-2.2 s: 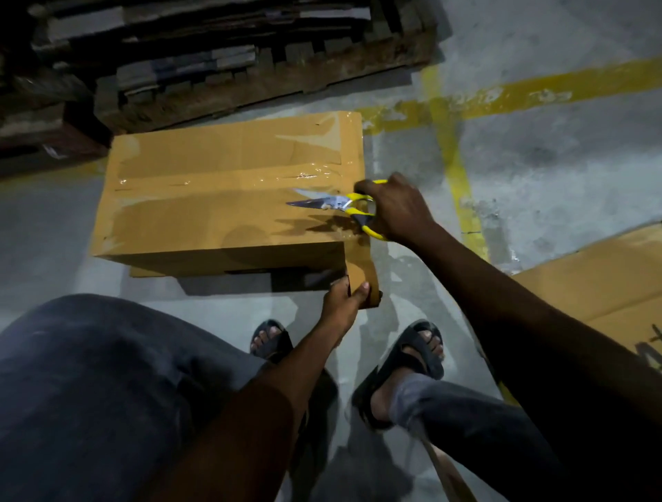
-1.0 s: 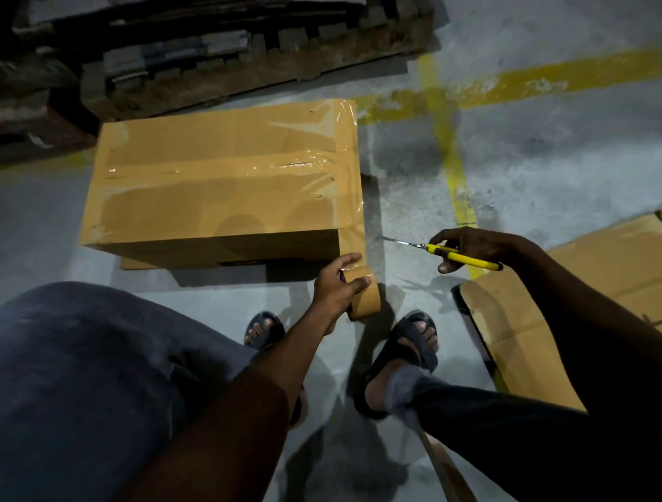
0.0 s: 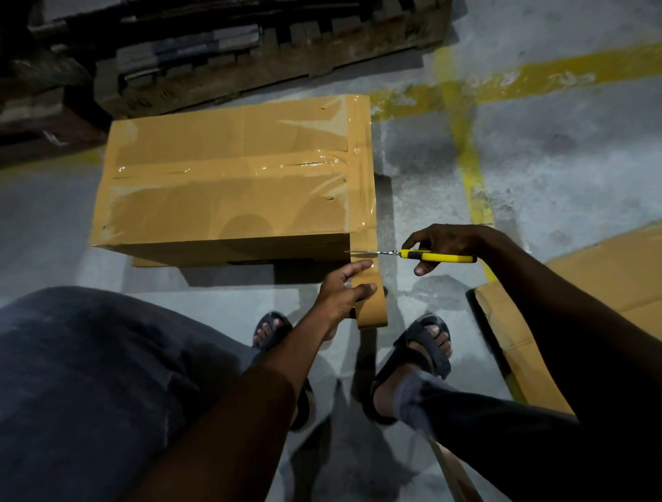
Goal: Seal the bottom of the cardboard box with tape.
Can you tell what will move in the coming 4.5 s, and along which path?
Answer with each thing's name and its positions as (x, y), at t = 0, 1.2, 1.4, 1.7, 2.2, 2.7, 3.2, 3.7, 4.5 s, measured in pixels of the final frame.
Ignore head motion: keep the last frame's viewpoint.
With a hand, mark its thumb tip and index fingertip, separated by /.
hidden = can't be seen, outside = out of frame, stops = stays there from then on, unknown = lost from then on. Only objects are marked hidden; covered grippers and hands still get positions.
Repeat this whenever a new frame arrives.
yellow-handled scissors: (412, 255) (443, 231) (415, 179) (304, 152) (306, 162) stops
brown packing tape roll: (369, 301) (329, 253) (286, 202) (254, 176) (236, 188) (251, 190) (256, 190) (261, 190) (265, 177)
left hand: (375, 284)/(373, 262) (329, 244)/(347, 211) (290, 199)/(316, 168) (260, 159)/(279, 129) (246, 175)/(267, 149) (260, 179)/(280, 152) (265, 178)/(287, 150) (269, 175)/(290, 148) (264, 156)/(286, 127)
right hand: (412, 274)/(401, 255) (443, 247)/(452, 234) (413, 211)/(418, 186) (318, 169)/(317, 156) (356, 193)/(349, 192) (374, 242)/(358, 246) (380, 252)/(372, 253) (351, 203)/(364, 235) (352, 150)/(366, 163)

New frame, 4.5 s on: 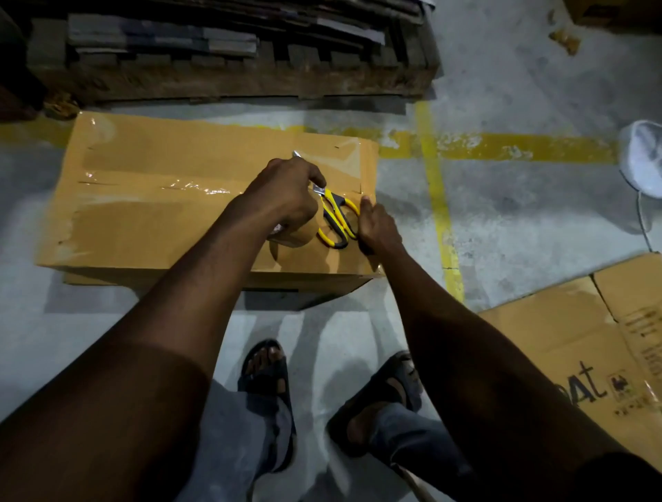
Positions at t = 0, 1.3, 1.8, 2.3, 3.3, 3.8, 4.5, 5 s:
brown packing tape roll: (295, 224) (301, 217) (299, 222) (302, 225) (303, 226) (304, 226) (301, 211) (293, 207)
left hand: (301, 204)/(323, 175) (302, 195)/(327, 169) (302, 202)/(326, 173) (313, 212)/(332, 181) (317, 211)/(335, 181) (315, 214)/(334, 181) (300, 192)/(323, 158) (288, 188)/(312, 155)
right hand: (367, 199)/(372, 209) (361, 149)/(371, 154) (364, 211)/(365, 220) (361, 278)/(378, 272) (385, 264)/(386, 300) (367, 265)/(382, 281) (366, 179)/(391, 166) (356, 149)/(364, 155)

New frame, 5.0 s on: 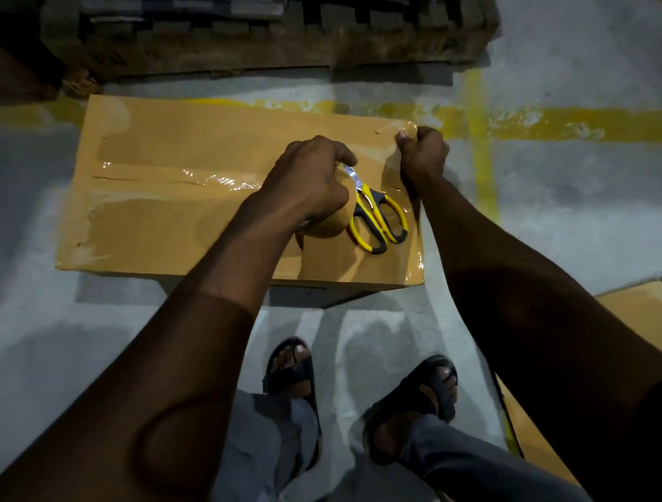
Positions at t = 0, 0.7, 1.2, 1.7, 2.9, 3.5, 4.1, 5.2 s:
yellow-handled scissors: (370, 209) (373, 216) (517, 372) (549, 418) (563, 351) (553, 249) (530, 271) (541, 288)
brown packing tape roll: (328, 212) (343, 269) outside outside (542, 323) hidden hidden (513, 298)
left hand: (323, 192)/(351, 149) (348, 262)/(359, 173) outside/(546, 460) outside/(544, 464) (515, 297)/(506, 269) (465, 286)/(456, 263) (512, 269)/(512, 257) (259, 172)/(242, 127)
right hand: (399, 134)/(406, 141) (377, 245)/(391, 223) (568, 426)/(532, 378) (608, 472)/(562, 419) (517, 305)/(525, 291) (505, 267)/(505, 263) (475, 288)/(474, 267) (323, 211)/(335, 162)

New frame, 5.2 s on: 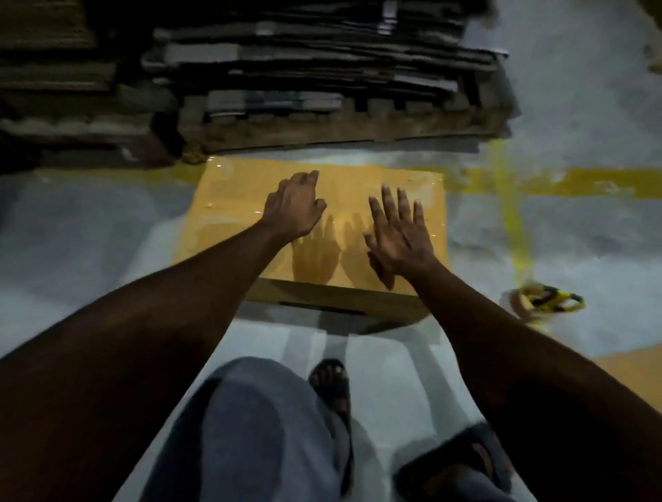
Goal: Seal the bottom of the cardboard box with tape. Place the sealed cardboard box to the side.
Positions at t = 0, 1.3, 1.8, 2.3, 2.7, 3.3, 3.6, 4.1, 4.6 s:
brown Crompton cardboard box: (319, 236) (316, 211) (327, 235) (324, 161) (303, 237) (298, 239) (298, 248) (298, 266) (305, 245)
left hand: (322, 199)/(312, 170) (175, 228)/(180, 241) (214, 207)/(205, 214) (169, 200)/(181, 203) (138, 264)/(147, 267) (108, 227)/(115, 223) (157, 224)/(143, 222) (151, 220)/(146, 213) (175, 218)/(181, 212)
right hand: (365, 230)/(376, 196) (470, 212)/(482, 219) (439, 206)/(463, 218) (481, 206)/(479, 209) (463, 216)/(465, 218) (379, 207)/(390, 212) (372, 268)/(371, 244) (367, 243)/(367, 196) (363, 161)/(383, 127)

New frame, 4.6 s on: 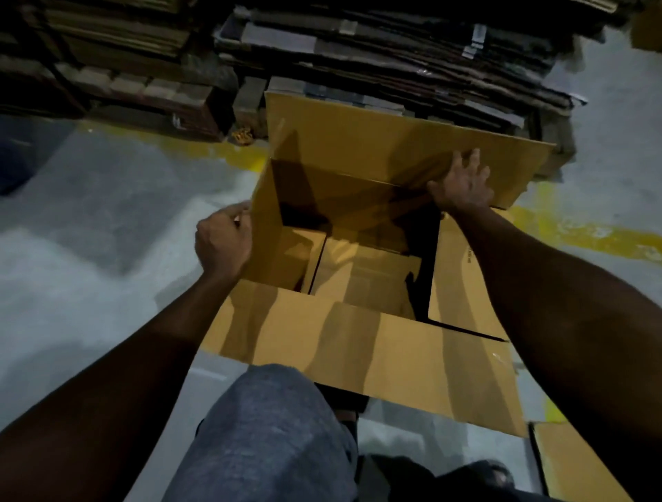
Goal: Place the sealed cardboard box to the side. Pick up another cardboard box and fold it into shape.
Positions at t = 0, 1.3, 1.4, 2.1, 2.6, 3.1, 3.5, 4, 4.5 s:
brown Crompton cardboard box: (367, 264) (382, 281) (381, 273) (306, 240) (105, 174) (72, 154) (99, 170) stops
left hand: (241, 209)/(245, 203) (312, 266)/(301, 216) (319, 266)/(310, 219) (305, 293)/(310, 235) (181, 235)/(168, 189) (186, 210)/(171, 172) (276, 203)/(273, 167) (641, 321)/(661, 289) outside
right hand: (429, 186)/(457, 155) (417, 238)/(427, 236) (418, 249)/(425, 239) (399, 246)/(418, 228) (234, 200)/(241, 171) (193, 191)/(200, 161) (307, 196)/(313, 162) outside outside

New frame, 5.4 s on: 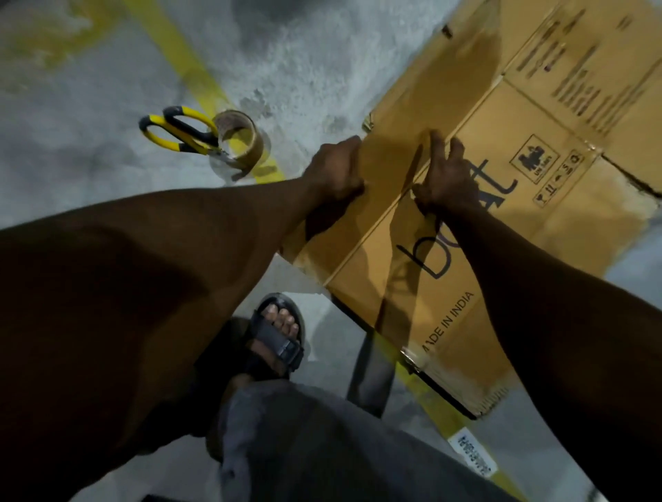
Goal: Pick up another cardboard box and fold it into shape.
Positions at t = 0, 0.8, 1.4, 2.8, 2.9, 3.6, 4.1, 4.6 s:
flattened boAt cardboard box: (486, 197) outside hidden outside outside outside outside outside

